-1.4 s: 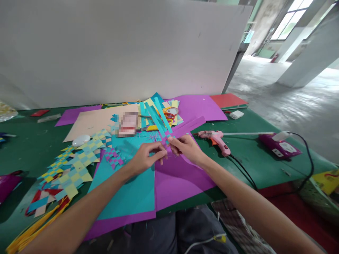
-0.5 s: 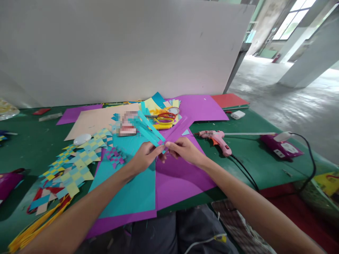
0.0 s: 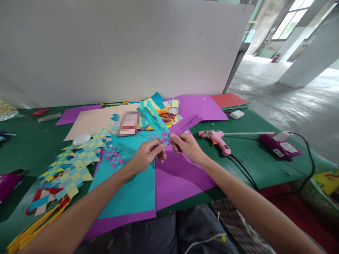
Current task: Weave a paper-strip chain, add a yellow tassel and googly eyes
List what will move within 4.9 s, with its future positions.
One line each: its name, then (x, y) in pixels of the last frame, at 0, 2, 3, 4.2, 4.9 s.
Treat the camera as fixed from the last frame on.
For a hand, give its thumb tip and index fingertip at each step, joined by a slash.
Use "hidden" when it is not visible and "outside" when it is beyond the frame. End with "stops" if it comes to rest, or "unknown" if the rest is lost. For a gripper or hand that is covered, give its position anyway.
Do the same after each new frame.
teal and purple woven paper strips: (167, 133) (142, 128) (146, 140) (156, 144) (159, 148)
scissors with yellow and red handles: (163, 118) (156, 117) (172, 122) (192, 153) (186, 158)
left hand: (166, 145)/(164, 155) (146, 139)/(145, 145) (135, 139)/(143, 128) (152, 145)/(139, 153) (155, 151)/(146, 159)
right hand: (169, 134)/(177, 152) (154, 115)/(154, 112) (164, 126)/(166, 116) (185, 157)/(184, 149) (180, 165)/(188, 162)

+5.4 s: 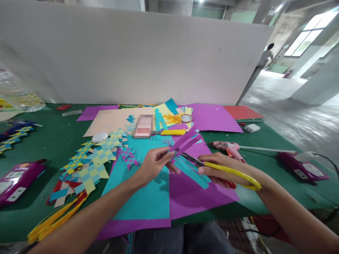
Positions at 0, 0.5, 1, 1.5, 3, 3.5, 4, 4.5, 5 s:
teal and purple woven paper strips: (180, 154) (179, 157) (179, 159) (180, 161) (169, 140) (174, 146) (189, 161) (180, 145) (179, 145)
scissors with yellow and red handles: (211, 169) (210, 172) (207, 172) (207, 174) (222, 151) (211, 152) (206, 143) (211, 147) (219, 177)
left hand: (177, 153)/(168, 161) (179, 154)/(170, 162) (179, 154)/(175, 161) (178, 154)/(175, 160) (171, 145)/(167, 148) (179, 155)/(174, 155) (179, 162)/(183, 159) (178, 157)/(174, 152) (177, 154)/(172, 151)
right hand: (199, 173)/(209, 174) (192, 172)/(207, 178) (192, 168)/(197, 175) (191, 169)/(197, 175) (213, 146)/(209, 148) (198, 156)/(201, 146) (191, 151)/(195, 150) (201, 155)/(202, 144) (209, 179)/(214, 179)

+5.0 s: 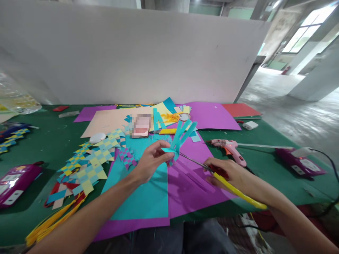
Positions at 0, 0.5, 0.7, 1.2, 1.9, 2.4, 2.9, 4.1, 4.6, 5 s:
teal and purple woven paper strips: (176, 145) (179, 147) (180, 150) (180, 149) (177, 150) (175, 150) (177, 147) (169, 144) (179, 165) (180, 153)
scissors with yellow and red handles: (216, 175) (217, 177) (216, 176) (212, 174) (210, 180) (207, 179) (211, 168) (199, 149) (206, 144) (222, 136)
left hand: (174, 153)/(169, 150) (173, 155)/(168, 152) (176, 157)/(168, 154) (175, 155)/(168, 153) (176, 156)/(166, 151) (176, 155)/(167, 151) (175, 152)/(171, 147) (170, 146)/(167, 149) (176, 159)/(178, 153) (177, 156)/(172, 155)
right hand: (207, 177)/(211, 177) (205, 179)/(208, 179) (203, 179)/(206, 181) (196, 171)/(205, 179) (190, 174)/(192, 179) (192, 173)/(190, 173) (194, 159)/(197, 161) (191, 158)/(192, 148) (198, 147)/(198, 138) (211, 143)/(212, 131)

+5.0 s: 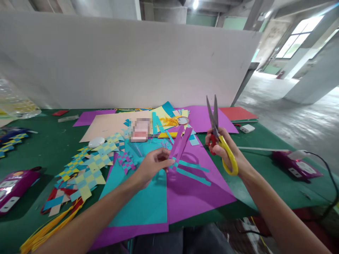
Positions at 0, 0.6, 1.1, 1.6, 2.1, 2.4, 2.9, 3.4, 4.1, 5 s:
teal and purple woven paper strips: (179, 157) (173, 150) (173, 148) (172, 149) (170, 147) (171, 150) (171, 150) (170, 150) (170, 150) (167, 146)
scissors with yellow and red handles: (219, 140) (210, 158) (210, 157) (222, 149) (233, 186) (210, 177) (204, 176) (204, 176) (203, 175) (206, 165)
left hand: (176, 160)/(171, 159) (164, 154)/(167, 151) (163, 153)/(164, 142) (176, 160)/(170, 167) (171, 157)/(168, 164) (174, 161)/(169, 169) (175, 160)/(169, 168) (174, 160)/(169, 167) (174, 159)/(170, 166) (172, 156)/(164, 165)
right hand: (208, 147)/(209, 135) (200, 155)/(198, 152) (193, 156)/(200, 149) (206, 150)/(210, 143) (222, 197)/(226, 191) (197, 186)/(209, 181) (190, 182)/(203, 181) (190, 180)/(202, 180) (189, 176)/(202, 180) (198, 164)/(197, 166)

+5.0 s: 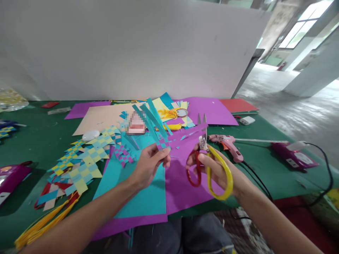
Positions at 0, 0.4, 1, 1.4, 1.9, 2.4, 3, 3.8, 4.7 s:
teal and purple woven paper strips: (165, 138) (173, 143) (171, 142) (169, 139) (172, 144) (176, 145) (173, 146) (171, 147) (168, 143)
scissors with yellow and red handles: (206, 157) (202, 149) (203, 142) (223, 140) (200, 147) (205, 146) (206, 154) (206, 152) (237, 167)
left hand: (170, 149)/(161, 158) (177, 156)/(165, 162) (174, 154)/(164, 161) (170, 147)/(169, 156) (169, 146)/(171, 163) (174, 153)/(168, 156) (177, 156)/(166, 165) (177, 155)/(178, 168) (174, 151)/(179, 161)
right hand: (198, 156)/(196, 158) (186, 148)/(189, 149) (194, 145)/(196, 138) (209, 136)/(217, 132) (184, 148)/(192, 143) (194, 149)/(197, 143) (187, 151)/(195, 150) (187, 149)/(197, 149) (223, 179)/(220, 166)

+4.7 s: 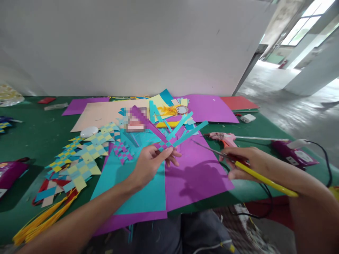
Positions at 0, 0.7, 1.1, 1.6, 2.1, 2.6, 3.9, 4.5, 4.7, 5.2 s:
teal and purple woven paper strips: (168, 140) (172, 143) (172, 143) (172, 143) (170, 143) (171, 143) (172, 151) (170, 147) (172, 149) (176, 153)
scissors with yellow and red handles: (237, 164) (207, 159) (206, 158) (205, 158) (204, 157) (203, 157) (204, 146) (206, 136) (212, 134) (207, 141)
left hand: (174, 148)/(180, 158) (178, 153)/(181, 162) (178, 153)/(181, 161) (178, 153)/(181, 161) (178, 152)/(181, 162) (177, 152)/(180, 162) (180, 159)/(176, 170) (176, 152)/(175, 162) (180, 156)/(178, 168) (175, 152)/(164, 168)
right hand: (224, 176)/(220, 163) (198, 172)/(204, 164) (196, 172)/(205, 163) (194, 170)/(206, 161) (195, 171)/(206, 160) (200, 176)/(203, 160) (183, 148)/(192, 153) (195, 139)/(197, 133) (194, 138)/(199, 132) (187, 142)/(198, 138)

